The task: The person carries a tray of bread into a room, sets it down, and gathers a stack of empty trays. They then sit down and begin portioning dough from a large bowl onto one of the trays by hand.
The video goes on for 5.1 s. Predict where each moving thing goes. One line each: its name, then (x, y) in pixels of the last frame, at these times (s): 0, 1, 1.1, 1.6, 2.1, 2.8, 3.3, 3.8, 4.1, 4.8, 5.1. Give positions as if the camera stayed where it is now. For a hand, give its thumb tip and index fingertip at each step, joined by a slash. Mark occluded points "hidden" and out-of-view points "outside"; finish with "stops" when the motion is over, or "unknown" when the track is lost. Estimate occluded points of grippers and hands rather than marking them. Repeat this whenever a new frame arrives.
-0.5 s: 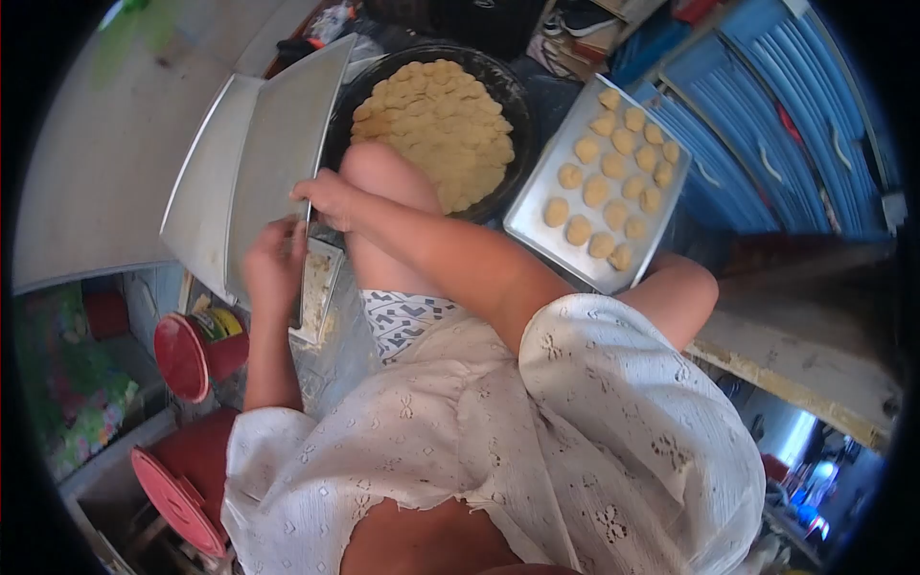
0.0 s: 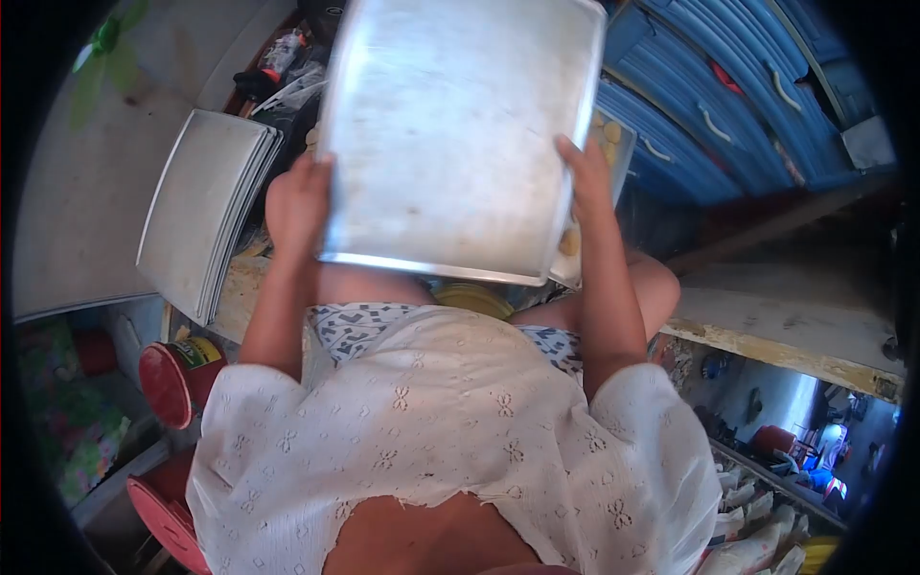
metal baking tray: (460, 137) (543, 175) (542, 176) (545, 174) (549, 167) stops
left hand: (327, 158)/(321, 164) (470, 176)/(466, 169) (471, 181)/(468, 170) (478, 191)/(474, 168) (518, 164)/(514, 134) (542, 100)/(521, 70) (406, 101)/(390, 97) (348, 149)/(337, 130) (352, 119)/(338, 98) (353, 125)/(352, 98) (357, 128)/(350, 111)
right hand: (560, 140)/(555, 131) (604, 205)/(613, 197) (605, 206)/(617, 198) (607, 206)/(623, 199) (529, 176)/(551, 155) unknown

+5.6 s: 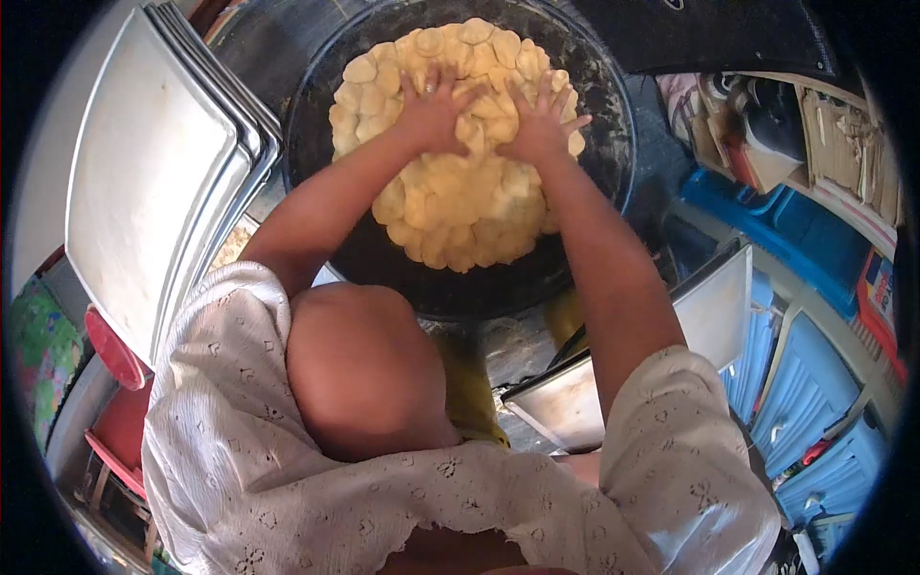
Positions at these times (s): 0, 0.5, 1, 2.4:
clump of yellow dough pieces: (486, 122) (482, 140) (485, 145) (637, 393)
left hand: (461, 150)/(483, 87) (462, 178)/(484, 110) (456, 167)/(476, 128) (647, 354)/(676, 333)
right hand: (504, 147)/(508, 88) (491, 176)/(501, 118) (502, 159)/(502, 131) (666, 388)/(683, 365)

